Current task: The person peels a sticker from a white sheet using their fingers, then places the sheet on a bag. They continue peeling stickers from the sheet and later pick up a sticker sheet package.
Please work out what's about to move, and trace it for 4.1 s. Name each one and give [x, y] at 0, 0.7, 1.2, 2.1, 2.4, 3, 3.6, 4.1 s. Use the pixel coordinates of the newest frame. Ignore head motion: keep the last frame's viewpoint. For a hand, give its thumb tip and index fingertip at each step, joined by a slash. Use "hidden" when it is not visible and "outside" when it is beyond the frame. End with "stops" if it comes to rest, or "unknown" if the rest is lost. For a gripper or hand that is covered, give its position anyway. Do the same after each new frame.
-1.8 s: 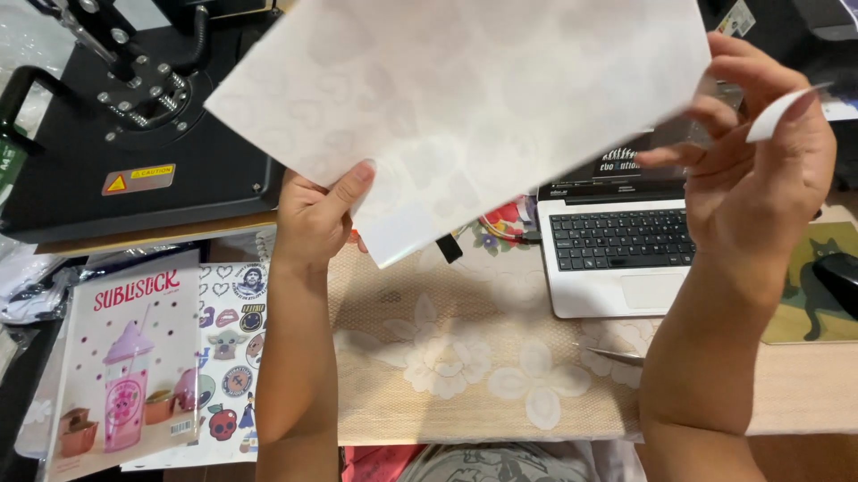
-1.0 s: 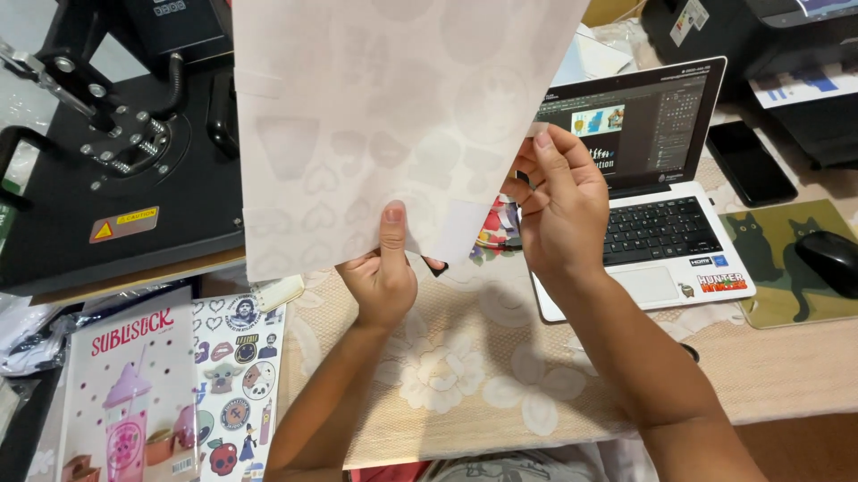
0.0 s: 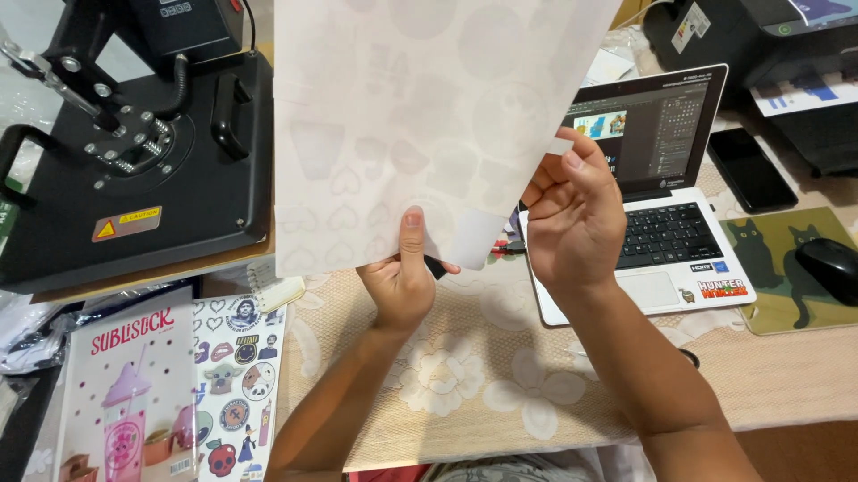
white sheet with faint sticker prints: [422, 104] [436, 119] [430, 124] [443, 95] [432, 95] [407, 270] [409, 315] [415, 315]
left hand: [412, 224]/[431, 235] [440, 240]/[460, 246] [427, 232]/[453, 243] [380, 213]/[378, 187] [365, 218]/[369, 207] [347, 314]/[327, 293] [341, 255]/[338, 252] [344, 240]/[348, 240]
right hand: [577, 156]/[559, 139] [556, 158]/[585, 152] [574, 159]/[581, 137] [530, 178]/[555, 141] [518, 176]/[539, 142] [514, 283]/[519, 267] [502, 329]/[510, 290] [495, 315]/[495, 300]

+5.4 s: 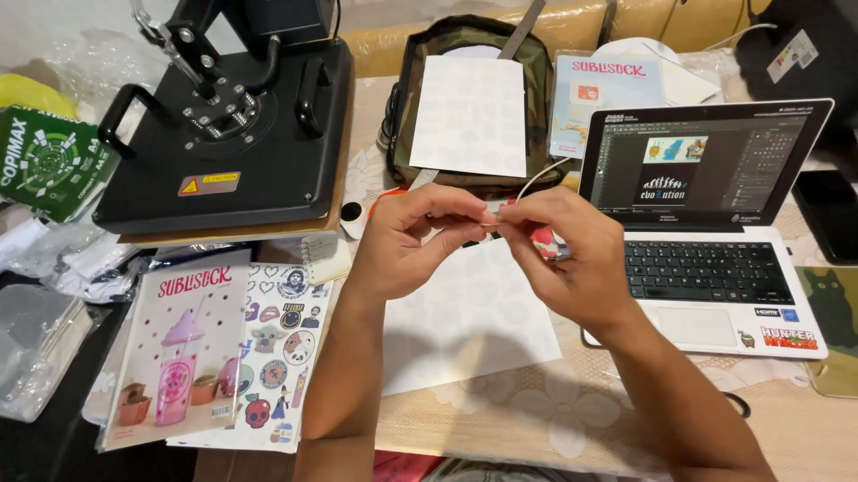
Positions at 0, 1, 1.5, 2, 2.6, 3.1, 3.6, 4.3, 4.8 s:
white sheet with faint sticker prints: [469, 315] [469, 315] [469, 315] [469, 315] [462, 311] [462, 312] [472, 286] [467, 201] [499, 197]
small white adhesive strip: [493, 209] [511, 283] [510, 273] [532, 244] [636, 227] [605, 223] [602, 213] [591, 242] [608, 225]
left hand: [482, 231]/[488, 212] [497, 293]/[507, 286] [500, 279]/[506, 278] [509, 261]/[514, 272] [509, 215]/[531, 205] [491, 266]/[484, 245] [472, 218]/[471, 214] [357, 164]/[336, 161] [430, 200]/[360, 131]
right hand: [503, 225]/[500, 216] [531, 266]/[521, 288] [525, 257]/[511, 266] [551, 244]/[544, 242] [674, 206]/[669, 189] [633, 200]/[636, 195] [613, 202]/[615, 202] [605, 215]/[549, 184] [631, 195]/[586, 148]

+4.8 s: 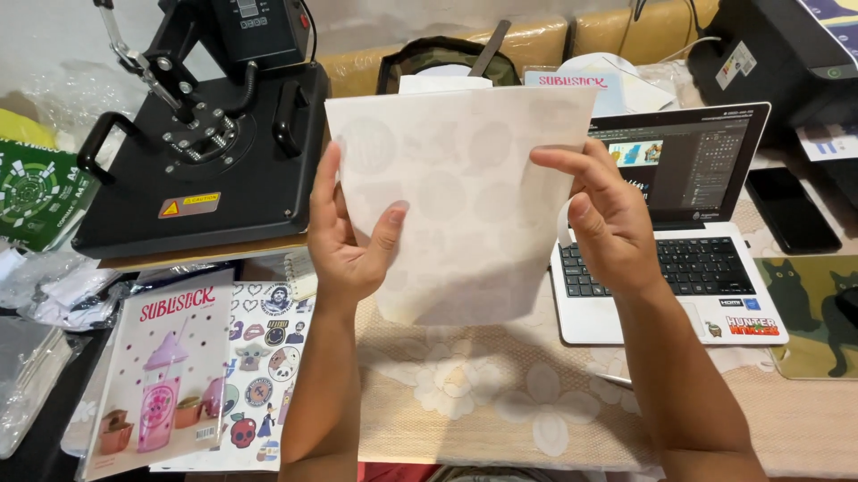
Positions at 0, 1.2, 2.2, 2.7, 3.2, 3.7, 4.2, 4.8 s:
white sheet with faint sticker prints: [459, 201] [491, 179] [428, 155] [418, 156] [464, 143] [511, 240] [447, 304] [444, 298]
small white adhesive strip: [564, 224] [605, 219] [574, 208] [585, 200] [569, 208] [641, 192] hidden hidden
left hand: [399, 208]/[328, 145] [422, 203]/[413, 156] [406, 193]/[348, 139] [404, 207]/[389, 171] [427, 217]/[420, 180] [439, 253]/[406, 252] [450, 276]/[413, 280] [444, 272]/[414, 282]
right hand: [581, 194]/[541, 154] [611, 198]/[564, 140] [581, 184]/[530, 172] [591, 180]/[530, 177] [579, 190]/[565, 172] [663, 190]/[681, 160] [524, 221]/[527, 223] [537, 233]/[530, 226]

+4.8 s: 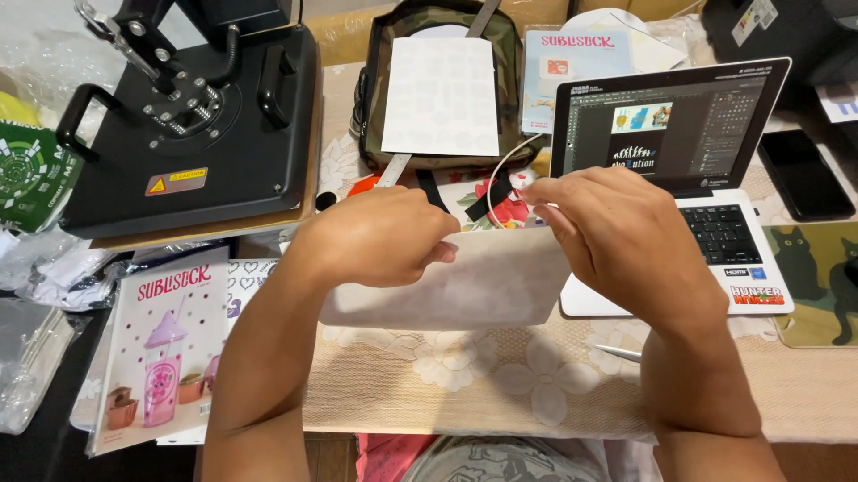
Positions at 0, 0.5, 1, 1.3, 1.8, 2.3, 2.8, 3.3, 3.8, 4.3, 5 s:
white sheet with faint sticker prints: [442, 274] [444, 273] [445, 274] [447, 278] [447, 282] [458, 262] [456, 277] [455, 275] [456, 270] [458, 250] [469, 169]
small white adhesive strip: hidden hidden hidden hidden hidden [533, 225] [524, 243] hidden hidden hidden hidden
left hand: [442, 248]/[411, 259] [447, 243]/[412, 254] [458, 240]/[408, 253] [456, 243]/[409, 255] [455, 253]/[400, 261] [459, 239]/[416, 242] [459, 242]/[414, 251] [466, 240]/[421, 251] [472, 243]/[435, 253] [425, 244]/[406, 245] [346, 144]/[233, 50]
right hand: [539, 205]/[532, 198] [547, 216]/[537, 193] [541, 234]/[527, 190] [538, 251]/[527, 197] [533, 241]/[525, 215] [541, 227]/[530, 221] [540, 239]/[522, 234] [531, 239]/[524, 200] [526, 254]/[517, 214] [535, 240]/[532, 208] [559, 179]/[559, 175]

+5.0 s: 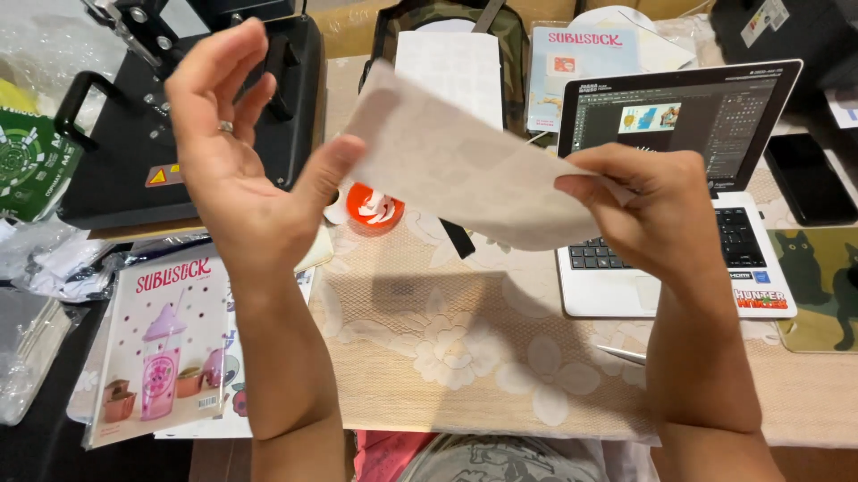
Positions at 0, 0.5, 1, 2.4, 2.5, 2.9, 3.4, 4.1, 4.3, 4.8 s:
white sheet with faint sticker prints: [476, 167] [465, 90] [478, 120] [525, 100] [529, 117] [507, 123] [441, 106] [456, 103] [455, 100] [447, 102]
left hand: [355, 139]/[241, 40] [364, 161]/[342, 192] [422, 169]/[413, 135] [428, 164]/[382, 199] [428, 164]/[384, 198] [432, 151]/[427, 125] [394, 141]/[361, 91] [415, 153]/[350, 87] [416, 153]/[350, 89] [405, 157]/[340, 93]
right hand: [567, 179]/[566, 175] [596, 142]/[609, 133] [575, 159]/[600, 142] [600, 156]/[660, 77] [599, 164]/[653, 76] [566, 174]/[609, 68] [535, 183]/[539, 119] [540, 184]/[552, 107] [535, 184]/[544, 110] [530, 183]/[537, 117]

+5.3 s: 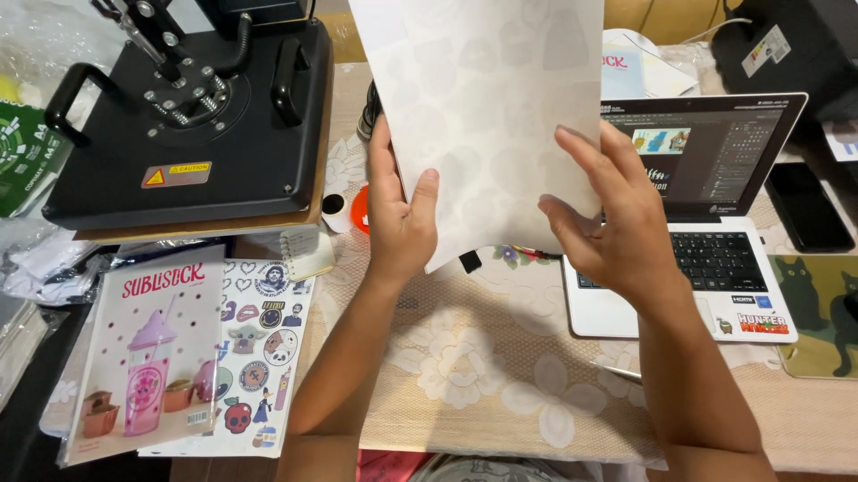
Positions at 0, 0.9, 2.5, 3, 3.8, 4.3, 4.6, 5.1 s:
white sheet with faint sticker prints: [485, 114] [453, 119] [458, 89] [453, 99] stops
left hand: [429, 170]/[386, 115] [372, 140]/[380, 155] [489, 139]/[481, 130] unknown
right hand: [548, 197]/[561, 136] [520, 206]/[527, 142] [476, 174]/[485, 143] [458, 360]/[457, 349] [461, 354]/[461, 348] stops

